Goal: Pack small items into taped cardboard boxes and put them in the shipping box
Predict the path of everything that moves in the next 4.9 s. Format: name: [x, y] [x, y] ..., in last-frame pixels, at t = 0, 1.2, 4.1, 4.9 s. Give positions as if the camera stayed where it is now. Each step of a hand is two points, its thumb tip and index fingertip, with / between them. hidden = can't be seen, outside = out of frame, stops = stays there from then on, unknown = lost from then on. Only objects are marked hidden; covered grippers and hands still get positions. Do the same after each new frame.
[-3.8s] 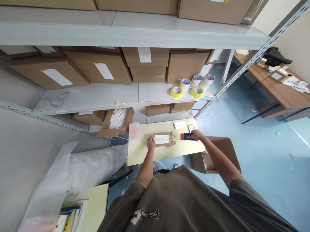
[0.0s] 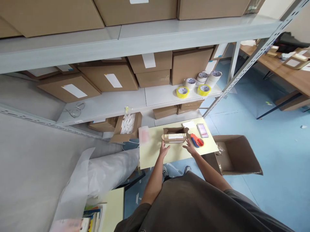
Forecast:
pink item in plastic pouch: [144, 135] [144, 135] [146, 141] [174, 131]
left hand: [171, 145]/[163, 139] [171, 147]/[171, 136] [140, 146]/[140, 145] [176, 136]/[175, 137]

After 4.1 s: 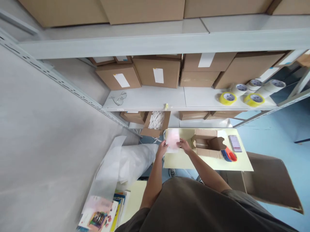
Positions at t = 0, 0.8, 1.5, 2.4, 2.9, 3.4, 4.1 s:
small cardboard box: [207, 143] [207, 143] [206, 141] [203, 140] [201, 139] [199, 142] [195, 139]
orange and blue tape dispenser: [229, 155] [229, 155] [229, 155] [229, 155] [229, 155] [229, 155] [226, 149]
pink item in plastic pouch: [172, 140] [205, 136] [200, 140] [200, 140] hidden hidden hidden
left hand: [169, 144]/[168, 142] [212, 143]/[209, 143] [194, 142]/[188, 136] [198, 146]/[196, 142] [197, 140]/[190, 128] [193, 138]/[188, 134] [193, 136]/[189, 134]
right hand: [176, 142]/[177, 139] [219, 137]/[214, 133] [222, 138]/[220, 130] [214, 152]/[212, 144] [212, 144]/[216, 133] [212, 146]/[210, 137] [229, 153]/[227, 152]

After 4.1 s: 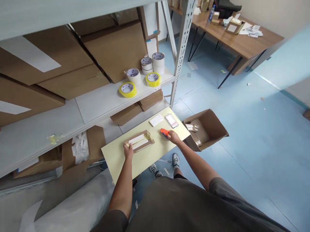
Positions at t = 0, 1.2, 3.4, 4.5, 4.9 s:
small cardboard box: [139, 142] [139, 145] [142, 145] [137, 144] [125, 153]
orange and blue tape dispenser: [166, 134] [139, 145] [141, 142] [148, 139] [124, 152]
left hand: [130, 143]/[128, 143] [130, 145]/[126, 142] [128, 148]/[127, 149] [124, 148]/[125, 150] [117, 152]/[116, 151]
right hand: [168, 137]/[167, 136] [142, 146]/[145, 142] [139, 145]/[145, 138] [149, 138]/[155, 137] [124, 151]/[131, 147]

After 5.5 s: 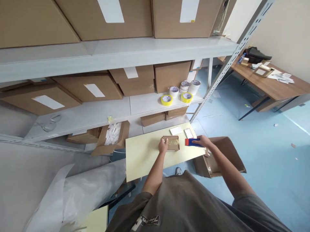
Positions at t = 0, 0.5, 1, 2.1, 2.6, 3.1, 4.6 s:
small cardboard box: [171, 143] [158, 144] [159, 146] [166, 146] [166, 145] [162, 140] [161, 142]
orange and blue tape dispenser: [193, 142] [169, 143] [163, 144] [181, 142] [183, 144] [186, 146] [186, 146]
left hand: [167, 139]/[164, 138] [148, 142]/[148, 142] [152, 145]/[149, 143] [159, 144]/[156, 143] [159, 144]/[156, 142] [155, 143]/[150, 137] [173, 131]/[171, 130]
right hand: [192, 142]/[197, 143] [168, 145]/[173, 144] [161, 145]/[166, 143] [180, 141]/[182, 142] unknown

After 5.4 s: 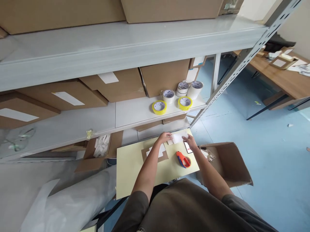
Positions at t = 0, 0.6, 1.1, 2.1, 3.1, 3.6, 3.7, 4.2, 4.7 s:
white shipping label: [178, 137] [185, 136] [173, 142] [148, 148] [158, 151] [152, 153] [155, 150] [150, 160] [150, 160]
white label backing paper: hidden hidden hidden hidden hidden hidden [131, 152] [100, 173] [79, 187]
left hand: [173, 138]/[172, 136] [174, 135]/[172, 137] [170, 144]/[169, 146] [146, 153]/[148, 150] [157, 157]/[158, 156] [139, 155]/[142, 155] [122, 155]/[126, 154] [86, 186]/[95, 181] [85, 192]/[88, 191]
right hand: [182, 136]/[183, 136] [189, 136]/[190, 136] [174, 141]/[175, 140] [155, 156]/[156, 157] [160, 160]/[161, 160] [158, 158]/[163, 159] [159, 155]/[165, 157] [105, 165]/[112, 161] [94, 176]/[101, 179]

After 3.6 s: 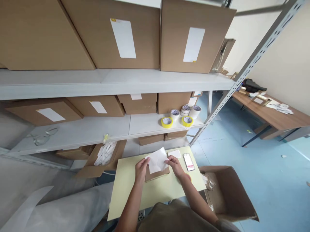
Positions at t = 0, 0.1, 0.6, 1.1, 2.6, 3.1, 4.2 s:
small cardboard box: [157, 171] [157, 171] [157, 171] [157, 171] [158, 166] [157, 166] [135, 170]
white shipping label: [157, 160] [160, 158] [154, 168] [154, 168] [161, 163] [162, 162] hidden
white label backing paper: hidden [142, 154] [109, 173] [89, 184] hidden hidden hidden
left hand: [150, 157]/[151, 159] [136, 155]/[136, 157] [99, 181]/[104, 180] [94, 190]/[96, 189] [163, 168]/[162, 172] [164, 165]/[162, 158] [131, 175]/[130, 169]
right hand: [166, 161]/[169, 163] [166, 159]/[171, 162] [115, 166]/[120, 164] [105, 175]/[108, 180] [168, 168]/[169, 165] [168, 171]/[167, 165] [137, 174]/[143, 166]

